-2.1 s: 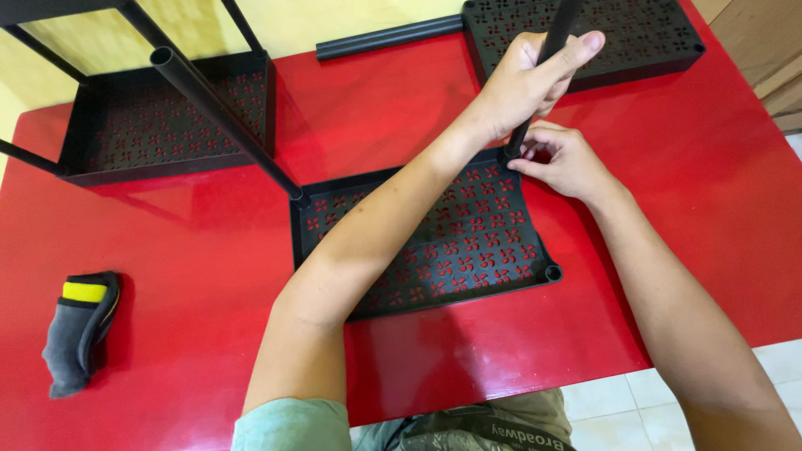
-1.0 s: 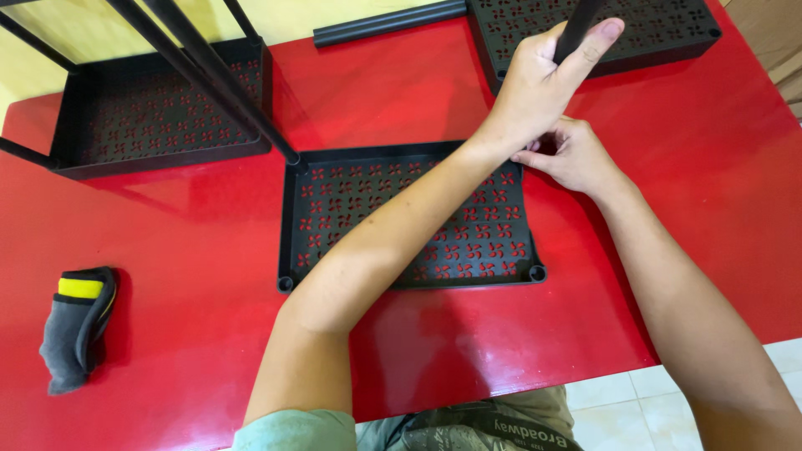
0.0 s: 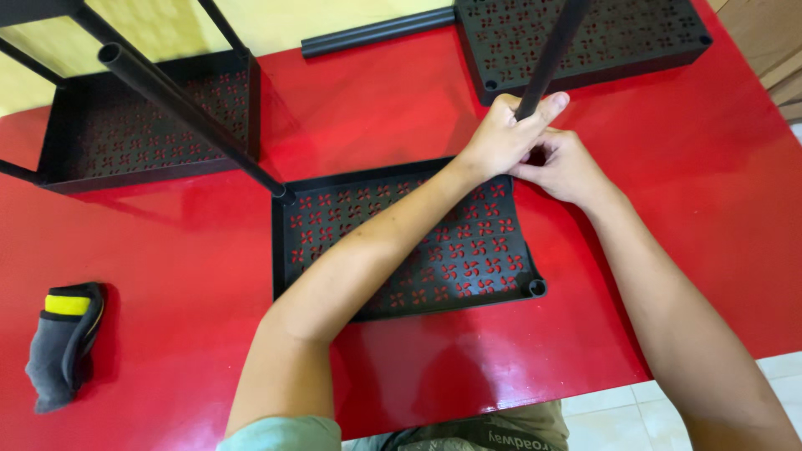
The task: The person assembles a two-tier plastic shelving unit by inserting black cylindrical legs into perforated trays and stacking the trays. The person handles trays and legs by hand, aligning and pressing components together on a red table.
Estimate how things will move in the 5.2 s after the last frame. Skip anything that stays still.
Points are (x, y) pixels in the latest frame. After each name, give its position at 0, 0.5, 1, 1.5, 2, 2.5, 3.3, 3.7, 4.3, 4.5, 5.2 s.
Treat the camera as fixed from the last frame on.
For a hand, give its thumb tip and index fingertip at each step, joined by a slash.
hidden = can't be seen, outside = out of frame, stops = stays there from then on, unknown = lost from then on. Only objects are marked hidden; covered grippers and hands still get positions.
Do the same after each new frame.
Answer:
black perforated tray: (406, 241) (422, 248) (425, 258) (419, 266) (422, 263) (416, 277) (424, 270) (424, 274) (422, 270) stops
black cylindrical leg: (545, 69) (543, 63) (550, 82) (571, 82) (569, 80) (564, 83) (572, 85) (574, 92) (570, 87) (568, 92) (564, 76)
left hand: (558, 100)/(529, 139) (558, 92)/(545, 117) (489, 180)/(478, 155) (489, 189)/(477, 167) stops
right hand: (510, 169)/(515, 159) (515, 160)/(515, 148) (533, 111)/(529, 98) (513, 99)/(538, 140) (517, 104)/(537, 140) (516, 97)/(534, 144) (517, 114)/(526, 153) (515, 120)/(540, 154) (534, 95)/(544, 126) (529, 85)/(552, 132) (529, 85)/(553, 121)

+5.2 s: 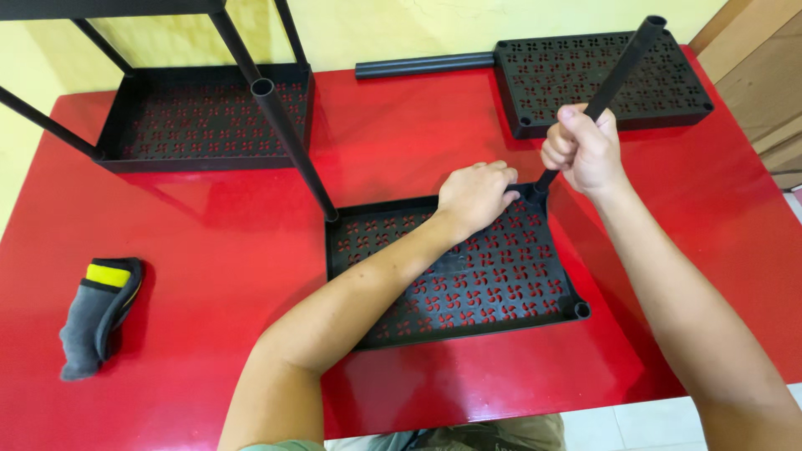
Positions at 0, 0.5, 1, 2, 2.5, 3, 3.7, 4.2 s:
black perforated tray: (451, 268) (448, 272) (448, 268) (434, 233) (420, 211) stops
black cylindrical leg: (598, 106) (605, 122) (602, 121) (539, 70) stops
black cylindrical leg: (425, 69) (425, 69) (425, 69) (425, 69) (425, 69) (425, 69) (420, 80) (422, 45)
left hand: (515, 201)/(506, 190) (512, 202)/(506, 191) (514, 203)/(507, 189) (490, 171)/(498, 159) (474, 142)/(476, 134) (449, 105)/(439, 105) (378, 91)/(375, 72) (375, 98)/(374, 92)
right hand: (568, 110)/(586, 143) (562, 120)/(583, 160) (560, 131)/(582, 161) (583, 162)/(581, 154) (568, 177)/(566, 171) (534, 185)/(526, 178) (422, 151)/(413, 118) (430, 142)/(423, 117)

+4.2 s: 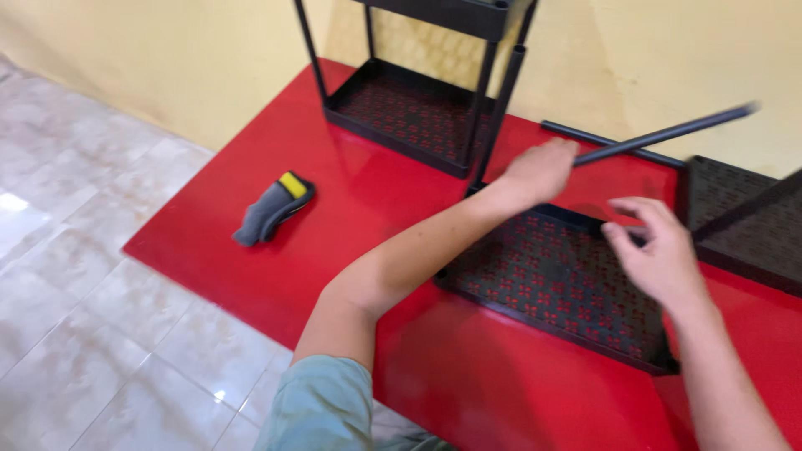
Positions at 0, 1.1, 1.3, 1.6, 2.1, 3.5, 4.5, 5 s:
black perforated tray: (558, 278) (538, 279) (540, 280) (547, 277) (555, 283) (565, 268) (564, 264) (562, 258)
black cylindrical leg: (645, 140) (442, 199) (444, 198) (435, 212) (440, 212) (463, 212) (475, 209) (476, 205)
left hand: (566, 164)/(566, 158) (431, 272)/(440, 261) (431, 274)/(437, 263) (431, 282)/(438, 266) (432, 289)/(441, 273) (445, 293)/(452, 265) (453, 302)/(468, 271) (459, 295)/(474, 265)
right hand: (611, 224)/(617, 200) (439, 202)/(435, 171) (434, 205)/(425, 185) (438, 212)/(439, 215) (430, 199)/(449, 222) (447, 207)/(469, 236) (449, 214)/(468, 245) (450, 207)/(457, 240)

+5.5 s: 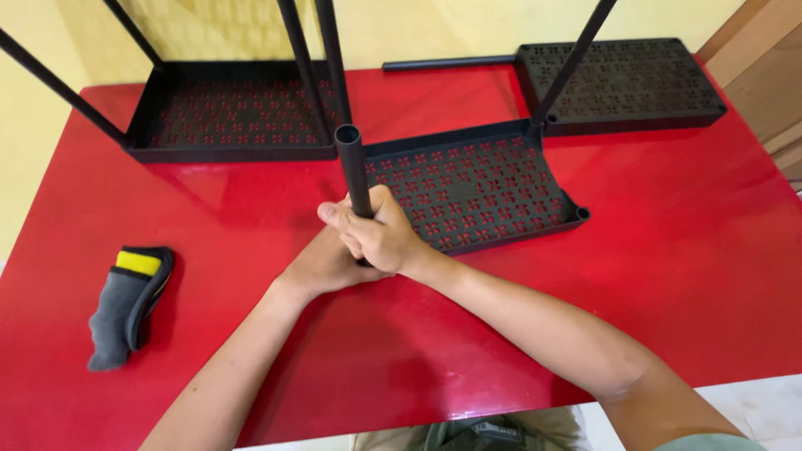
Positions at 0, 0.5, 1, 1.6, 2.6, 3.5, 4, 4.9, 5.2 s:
black cylindrical leg: (358, 194) (359, 181) (373, 186) (372, 186) (389, 188) (383, 196) (373, 191) (360, 186) (360, 186)
left hand: (385, 271)/(380, 225) (380, 264)/(380, 241) (384, 265)/(381, 246) (388, 271)/(384, 246) (386, 277)/(389, 243) (388, 278)/(380, 247) (386, 276)/(388, 239) (489, 188)/(490, 176) (490, 90)/(486, 79)
right hand: (328, 206)/(364, 242) (332, 201)/(355, 221) (349, 199)/(365, 230) (350, 210)/(379, 228) (363, 224)/(401, 235) (354, 199)/(387, 228) (351, 207)/(377, 219) (577, 152)/(572, 151) (568, 157)/(565, 154)

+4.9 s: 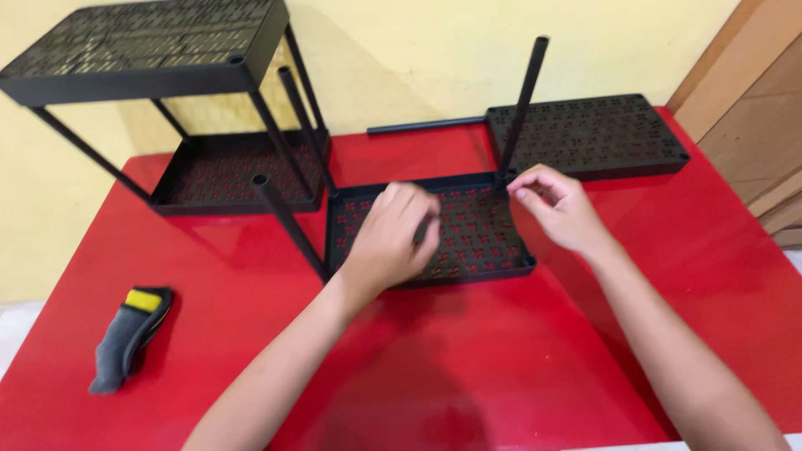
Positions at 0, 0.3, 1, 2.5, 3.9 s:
black cylindrical leg: (426, 125) (426, 125) (410, 139) (575, 193) (555, 197)
left hand: (427, 229)/(423, 219) (451, 142)/(448, 132) (422, 137)/(421, 134) (562, 220)/(570, 193) (536, 275)/(532, 254)
right hand: (515, 194)/(511, 192) (516, 198)/(513, 195) (523, 202)/(518, 200) (549, 213)/(547, 209) (578, 160)/(582, 199)

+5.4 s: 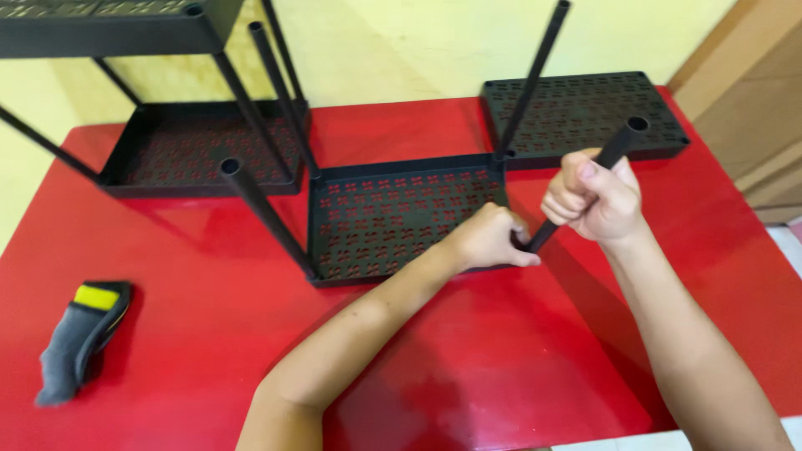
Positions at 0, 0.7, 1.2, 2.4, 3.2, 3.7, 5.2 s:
black cylindrical leg: (585, 185) (580, 181) (582, 179) (577, 184) (564, 179) (571, 200) (563, 215)
left hand: (533, 262)/(521, 245) (535, 255)/(519, 242) (535, 259)/(523, 243) (530, 256)/(520, 242) (522, 284)/(509, 259) (526, 280)/(515, 253) (528, 266)/(524, 255)
right hand: (588, 161)/(598, 192) (555, 156)/(563, 192) (560, 163)/(571, 194) (555, 175)/(557, 201) (536, 173)/(543, 202) (542, 176)/(554, 216) (571, 161)/(591, 199)

